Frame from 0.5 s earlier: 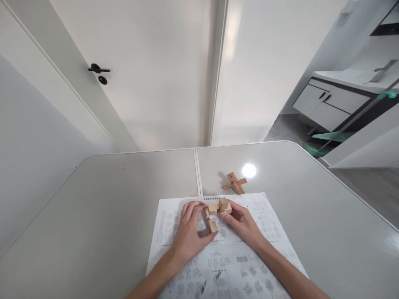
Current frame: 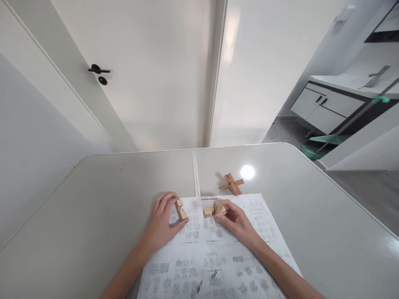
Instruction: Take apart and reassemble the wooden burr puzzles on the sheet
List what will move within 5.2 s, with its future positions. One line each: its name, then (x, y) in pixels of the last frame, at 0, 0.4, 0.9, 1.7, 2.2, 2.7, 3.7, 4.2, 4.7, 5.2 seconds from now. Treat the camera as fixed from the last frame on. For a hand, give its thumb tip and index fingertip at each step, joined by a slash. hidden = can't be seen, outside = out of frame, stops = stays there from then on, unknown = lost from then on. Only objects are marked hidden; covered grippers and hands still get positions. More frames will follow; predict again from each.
light wooden notched puzzle bar: (181, 209) (171, 210) (169, 205) (169, 205) (169, 205) (169, 205) (169, 205) (171, 212) (170, 212) (162, 212)
light wooden notched puzzle bar: (212, 212) (211, 214) (199, 230) (193, 228) (195, 235) (194, 235) (192, 231) (178, 210) (175, 209) (168, 208)
light wooden notched puzzle bar: (218, 207) (217, 208) (207, 228) (212, 219) (205, 232) (204, 229) (198, 228) (183, 208) (180, 207) (174, 206)
left hand: (183, 216)/(180, 202) (180, 218)/(176, 196) (197, 233)/(197, 236) (192, 233)/(187, 238) (201, 246)/(197, 229) (201, 248)/(199, 226) (199, 239)/(198, 219) (183, 218)/(180, 201) (181, 216)/(178, 200) (174, 215)/(171, 199)
right hand: (216, 214)/(213, 208) (216, 215)/(213, 211) (205, 239)/(203, 228) (212, 226)/(207, 220) (205, 235)/(202, 223) (205, 232)/(205, 222) (208, 230)/(200, 219) stops

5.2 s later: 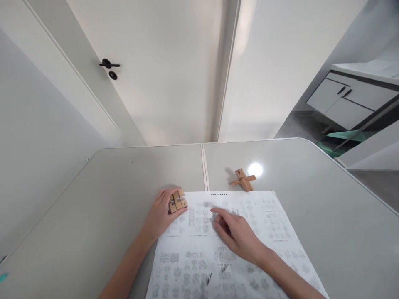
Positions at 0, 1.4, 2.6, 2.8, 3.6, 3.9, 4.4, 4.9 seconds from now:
brown flat slotted puzzle piece: (243, 180) (243, 180) (243, 180) (241, 180) (235, 187) (233, 193) (234, 196) (222, 209)
brown flat slotted puzzle piece: (246, 179) (246, 179) (246, 179) (246, 179) (236, 185) (234, 190) (234, 193) (224, 206)
brown flat slotted puzzle piece: (241, 181) (241, 181) (241, 181) (237, 182) (233, 186) (230, 190) (230, 193) (222, 214)
left hand: (183, 207)/(180, 192) (213, 237)/(219, 224) (212, 236)/(218, 223) (212, 236)/(218, 222) (213, 236)/(219, 223) (213, 237)/(220, 222) (213, 237)/(219, 222) (212, 235)/(214, 213)
right hand: (218, 224)/(211, 215) (225, 206)/(221, 211) (245, 190)/(244, 177) (246, 191)/(244, 178) (245, 191)/(243, 192) (244, 191)/(247, 203) (239, 197)/(248, 206) (228, 211)/(236, 214)

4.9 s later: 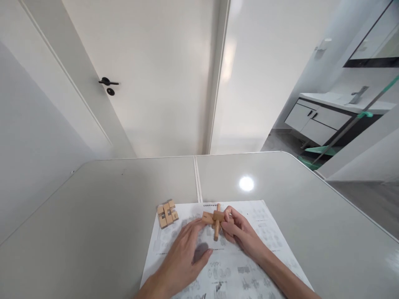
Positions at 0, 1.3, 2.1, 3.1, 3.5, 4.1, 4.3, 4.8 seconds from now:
brown flat slotted puzzle piece: (216, 218) (208, 235) (208, 235) (212, 230) (216, 211) (210, 216) stops
brown flat slotted puzzle piece: (218, 216) (204, 235) (204, 235) (202, 233) (204, 228) stops
brown flat slotted puzzle piece: (217, 225) (206, 242) (206, 243) (208, 246) (206, 240) stops
left hand: (207, 250)/(209, 226) (211, 261)/(203, 219) (212, 260)/(204, 220) (212, 263)/(203, 222) (209, 257)/(201, 218) stops
right hand: (223, 221)/(230, 225) (214, 234)/(213, 234) (214, 235)/(211, 234) (221, 229)/(216, 226) (222, 215)/(223, 212) (219, 223)/(217, 220) (220, 222)/(217, 216) (220, 231)/(213, 221)

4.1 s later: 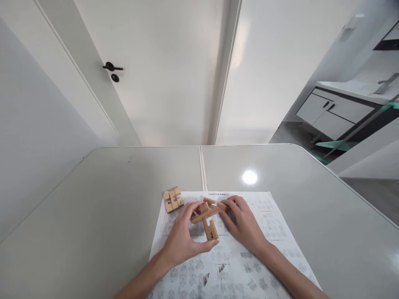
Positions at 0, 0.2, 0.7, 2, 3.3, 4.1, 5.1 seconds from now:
brown flat slotted puzzle piece: (213, 203) (213, 201) (213, 201) (213, 201) (219, 195) (209, 212) (188, 199)
brown flat slotted puzzle piece: (206, 214) (207, 214) (207, 215) (216, 213) (215, 204) (207, 223) (190, 207)
brown flat slotted puzzle piece: (209, 226) (209, 225) (209, 225) (208, 240) (208, 225) (206, 235) (195, 215)
left hand: (213, 240)/(204, 205) (212, 240)/(205, 205) (213, 242)/(206, 206) (208, 227)/(221, 211) (211, 232)/(213, 220) (213, 241)/(210, 209) (193, 207)/(186, 192)
right hand: (222, 210)/(220, 207) (223, 209)/(220, 203) (222, 217)/(216, 208) (222, 218)/(221, 219) (228, 201)/(222, 195) (223, 213)/(214, 204) (223, 213)/(216, 204)

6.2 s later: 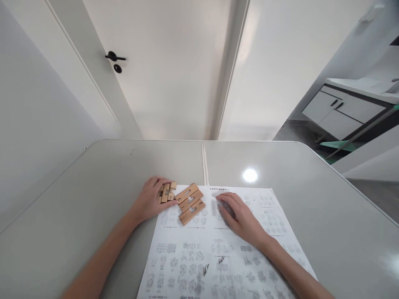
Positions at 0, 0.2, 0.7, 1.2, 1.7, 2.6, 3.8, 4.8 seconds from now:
light wooden notched puzzle bar: (163, 193) (163, 194) (149, 187) (205, 213) (213, 202) (212, 204) (218, 204) (207, 213)
light wooden notched puzzle bar: (167, 192) (166, 193) (154, 184) (212, 210) (222, 204) (228, 190) (223, 197) (226, 195)
light wooden notched puzzle bar: (172, 190) (172, 191) (159, 183) (219, 209) (229, 205) (238, 192) (233, 202) (231, 201)
left hand: (176, 201)/(171, 184) (176, 201)/(174, 184) (164, 184)/(157, 178) (228, 224)/(220, 199) (217, 212)/(216, 192) (218, 208)/(222, 207) (219, 206)/(221, 206) (208, 195)/(212, 211)
right hand: (223, 208)/(216, 201) (223, 208)/(216, 201) (224, 206)/(217, 201) (228, 200)/(206, 198) (226, 199)/(212, 193) (233, 193)/(227, 200) (229, 206)/(226, 213) (233, 197)/(227, 210)

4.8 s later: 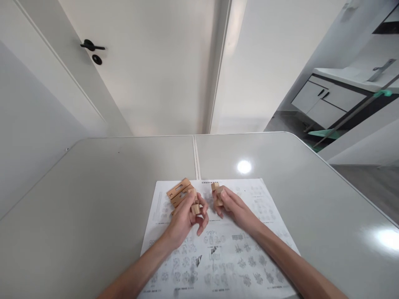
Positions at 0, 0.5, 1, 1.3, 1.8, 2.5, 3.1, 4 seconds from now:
light wooden notched puzzle bar: (196, 208) (197, 207) (184, 197) (184, 196) (196, 197) (206, 200) (209, 206) (212, 215)
light wooden notched puzzle bar: (215, 189) (208, 200) (206, 202) (208, 200) (212, 196) (207, 203) stops
light wooden notched puzzle bar: (220, 195) (221, 195) (222, 195) (220, 191) (222, 185) (216, 190) stops
left hand: (197, 191)/(202, 207) (214, 213)/(204, 216) (197, 194)/(191, 206) (197, 193)/(192, 206) (196, 195)/(203, 199) (213, 209)/(204, 186) (216, 214)/(210, 195) (208, 208)/(212, 200)
right hand: (222, 192)/(217, 204) (206, 223)/(208, 220) (227, 189)/(228, 205) (215, 205)/(211, 198) (221, 192)/(224, 203) (216, 197)/(218, 208) (218, 196)/(217, 203) (214, 199)/(220, 208)

